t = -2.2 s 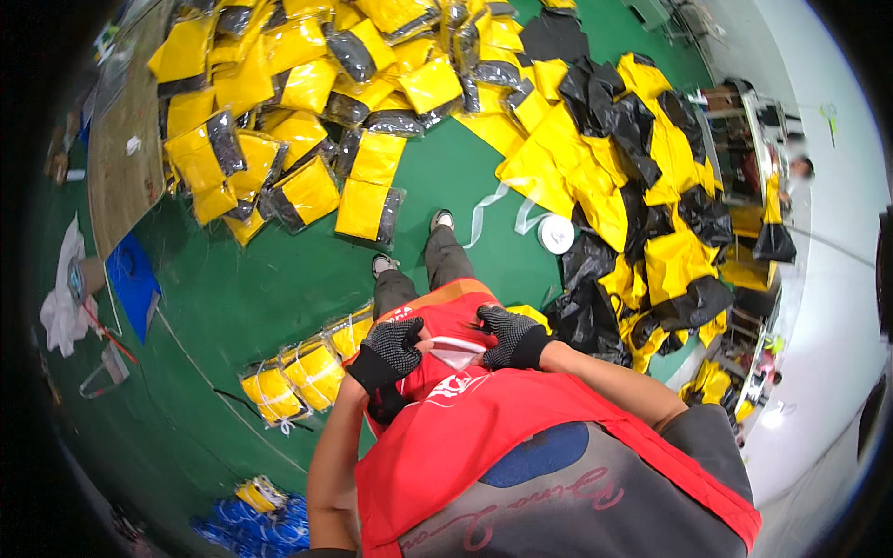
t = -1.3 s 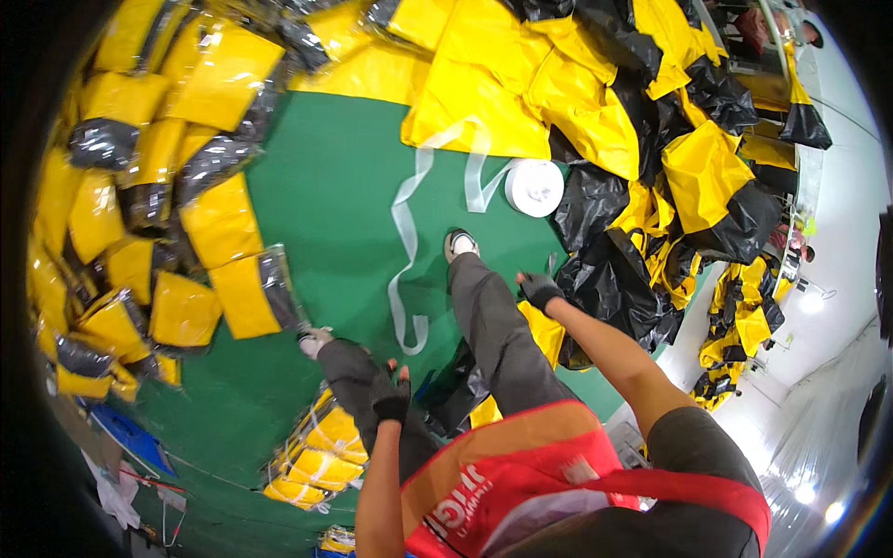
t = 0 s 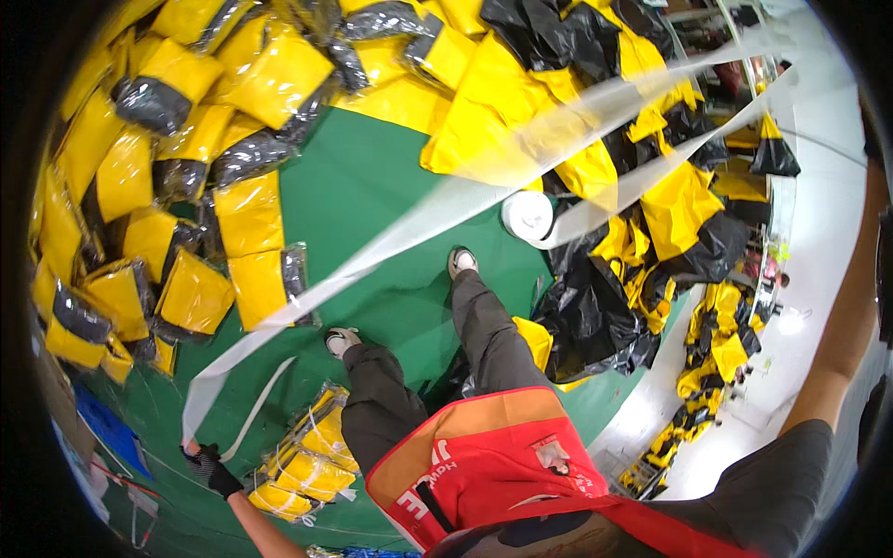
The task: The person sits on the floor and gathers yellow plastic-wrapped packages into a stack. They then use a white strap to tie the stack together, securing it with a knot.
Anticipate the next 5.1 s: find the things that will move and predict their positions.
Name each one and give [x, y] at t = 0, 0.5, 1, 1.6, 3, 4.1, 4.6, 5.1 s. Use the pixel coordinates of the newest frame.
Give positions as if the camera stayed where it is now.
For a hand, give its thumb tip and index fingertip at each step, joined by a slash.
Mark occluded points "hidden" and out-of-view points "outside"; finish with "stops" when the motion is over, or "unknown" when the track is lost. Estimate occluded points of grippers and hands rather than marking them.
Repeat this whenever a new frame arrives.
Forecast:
white strap: [446, 206] [295, 247] [306, 251] [323, 262] [267, 299] [255, 156] stops
small orange snips: hidden hidden [409, 89] hidden [400, 148] stops
yellow and black wrapped package: [268, 289] [268, 289] [268, 289] [261, 298] [317, 242] [298, 242] [305, 273] [304, 269]
yellow and black wrapped package: [247, 206] [247, 206] [247, 206] [247, 206] [247, 206] [247, 206] [247, 206] [238, 226]
left hand: [189, 439]/[186, 439] [227, 438]/[224, 437] [255, 388]/[244, 380] [239, 332]/[237, 329] [248, 354]/[236, 348] [289, 280]/[281, 269] [307, 300]/[293, 297] [335, 269]/[314, 261]

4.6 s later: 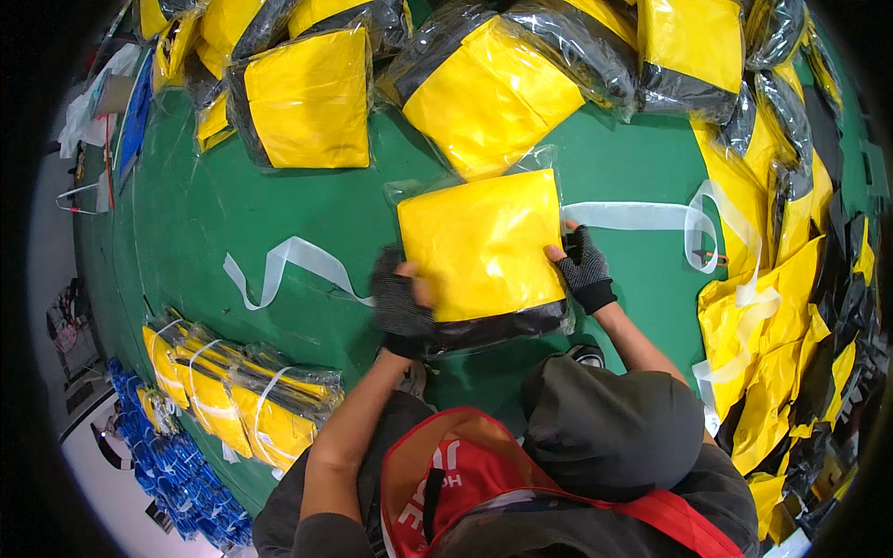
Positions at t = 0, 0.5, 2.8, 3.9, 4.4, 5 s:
yellow and black wrapped package: [481, 95] [472, 92] [504, 191] [504, 191] hidden hidden
yellow and black wrapped package: [691, 49] [691, 49] [691, 49] [680, 71] [569, 133] [456, 210]
yellow and black wrapped package: hidden hidden outside [730, 128] [630, 41] [474, 267]
left hand: [441, 289]/[426, 263] [514, 296]/[503, 255] [433, 88]/[429, 74] [732, 136]/[694, 117] [551, 24]/[534, 15] [366, 298]/[375, 291]
right hand: [548, 246]/[559, 230] [543, 85]/[540, 88] [600, 133]/[606, 133] [761, 75]/[747, 69] outside/[686, 4] [545, 234]/[527, 222]

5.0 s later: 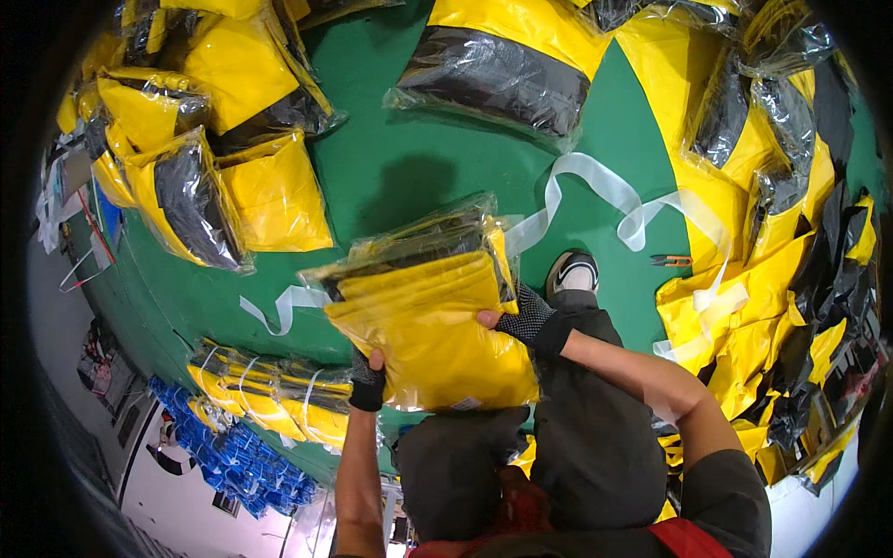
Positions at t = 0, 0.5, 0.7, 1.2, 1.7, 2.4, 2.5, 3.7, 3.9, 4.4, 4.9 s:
yellow and black wrapped package: [419, 244] [433, 253] [442, 251] hidden hidden hidden hidden hidden hidden hidden hidden
yellow and black wrapped package: [433, 324] [438, 293] [445, 284] [417, 278] [417, 278] hidden hidden hidden hidden hidden hidden
yellow and black wrapped package: [188, 202] [188, 202] [188, 202] [176, 212] [236, 226] [258, 200] [310, 247] [459, 288] [466, 272] [447, 282] [447, 282]
yellow and black wrapped package: [272, 195] [272, 195] [272, 195] [272, 195] [294, 234] [395, 358] hidden hidden hidden hidden hidden
left hand: [361, 339]/[368, 319] [420, 322]/[416, 308] [414, 315]/[411, 302] [211, 246]/[227, 213] [260, 270]/[275, 235] [199, 304]/[223, 261] [241, 357]/[260, 321] [435, 297]/[407, 245] [444, 279]/[425, 227] [382, 27]/outside [424, 115]/[426, 77]
right hand: [479, 311]/[473, 280] [485, 304]/[486, 276] [496, 301]/[502, 282] [149, 198]/[166, 133] [233, 222]/[252, 161] [313, 273]/[323, 143] [424, 376]/[434, 226] [501, 360]/[511, 312] [495, 346]/[507, 304] [540, 31]/[516, 44] [641, 25]/outside

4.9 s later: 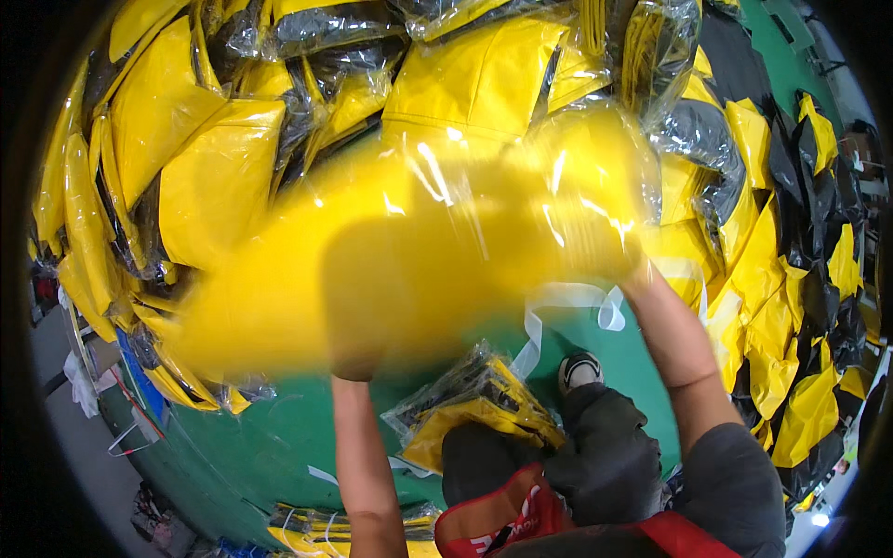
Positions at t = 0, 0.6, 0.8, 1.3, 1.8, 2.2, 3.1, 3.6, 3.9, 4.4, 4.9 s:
yellow and black wrapped package: [412, 251] [433, 293] [420, 322] [431, 162] [503, 200] [503, 178] [494, 487] [482, 475] [490, 443] [479, 416] [474, 433]
yellow and black wrapped package: [467, 84] [467, 84] [467, 84] [495, 98] [527, 100] [497, 254] [444, 465] [445, 456] hidden hidden hidden
yellow and black wrapped package: [447, 225] [447, 225] [447, 225] [447, 225] [447, 225] [447, 225] [447, 225] [447, 225] [447, 225] [447, 225] [437, 280]
left hand: [409, 323]/[398, 290] [332, 297]/[360, 280] [311, 350]/[351, 319] [364, 111]/[356, 112] [435, 186]/[411, 173] [387, 132]/[406, 136] [460, 514]/[452, 502] [453, 516]/[410, 499] [484, 450]/[432, 418] [457, 418]/[428, 398] [319, 336]/[339, 335]
right hand: [507, 244]/[479, 219] [464, 282]/[472, 249] [457, 326]/[475, 296] [466, 188]/[490, 170] [571, 189]/[564, 186] [544, 159]/[540, 152] [527, 477]/[519, 424] [534, 460]/[535, 414] [531, 454]/[534, 418] [538, 431]/[542, 409] [504, 271]/[486, 256]

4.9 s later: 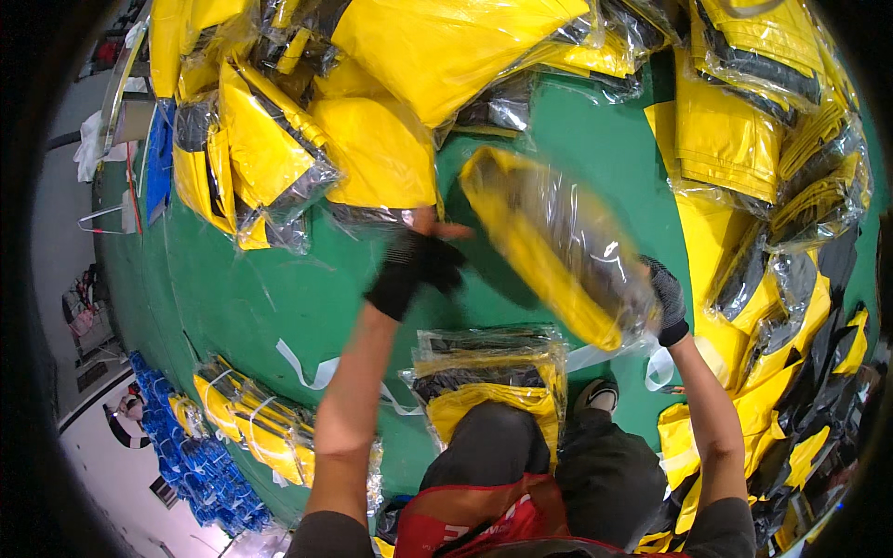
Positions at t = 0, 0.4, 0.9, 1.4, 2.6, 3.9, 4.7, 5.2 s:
white strap: [586, 357] [586, 357] [586, 357] [586, 357] [586, 357] [586, 357] [579, 419] [571, 482]
yellow and black wrapped package: [558, 248] [537, 190] [762, 273] [612, 231] [477, 466] [511, 414] [479, 436] [479, 436]
yellow and black wrapped package: [377, 160] [362, 182] [579, 234] [565, 320] [472, 427] hidden hidden hidden
stack of yellow wrapped packages: hidden hidden hidden hidden [473, 424] [486, 384] [482, 410] [482, 410]
left hand: [418, 231]/[432, 242] [328, 198]/[318, 197] [534, 229]/[524, 214] [560, 204]/[567, 208] [437, 478]/[420, 449] [522, 428]/[514, 377] [344, 423]/[353, 425] outside/[520, 528]
right hand: [624, 279]/[619, 257] [590, 220]/[591, 200] [795, 330]/[793, 312] [660, 208]/[647, 208] [521, 472]/[552, 421] [532, 419]/[553, 394] [638, 407]/[628, 407] [524, 508]/[516, 475]

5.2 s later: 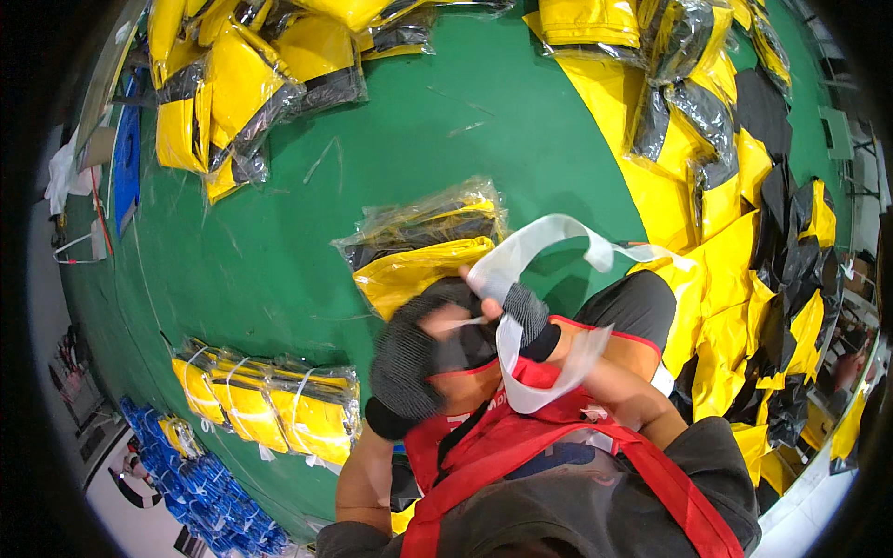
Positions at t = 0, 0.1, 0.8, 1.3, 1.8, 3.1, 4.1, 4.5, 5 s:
white strap: [513, 254] [493, 280] [509, 260] [449, 291] [475, 286] [474, 328] [490, 303] [483, 299] [478, 271]
stack of yellow wrapped packages: [426, 251] [426, 251] [426, 251] [426, 251] [426, 251] [426, 251] [426, 251] [426, 251] [450, 267]
left hand: [489, 366]/[469, 302] [465, 321]/[462, 293] [468, 301]/[476, 274] [453, 423]/[440, 425] [437, 369]/[408, 346] [429, 376]/[429, 365] [467, 354]/[476, 350] [473, 360]/[480, 355] [442, 353]/[439, 345]
right hand: [477, 306]/[462, 275] [467, 336]/[451, 300] [670, 398]/[650, 413] [413, 147]/[417, 162] [640, 414]/[638, 398] [534, 307]/[528, 308] [492, 191]/[500, 185] [476, 159]/[486, 135] [513, 184]/[521, 177]

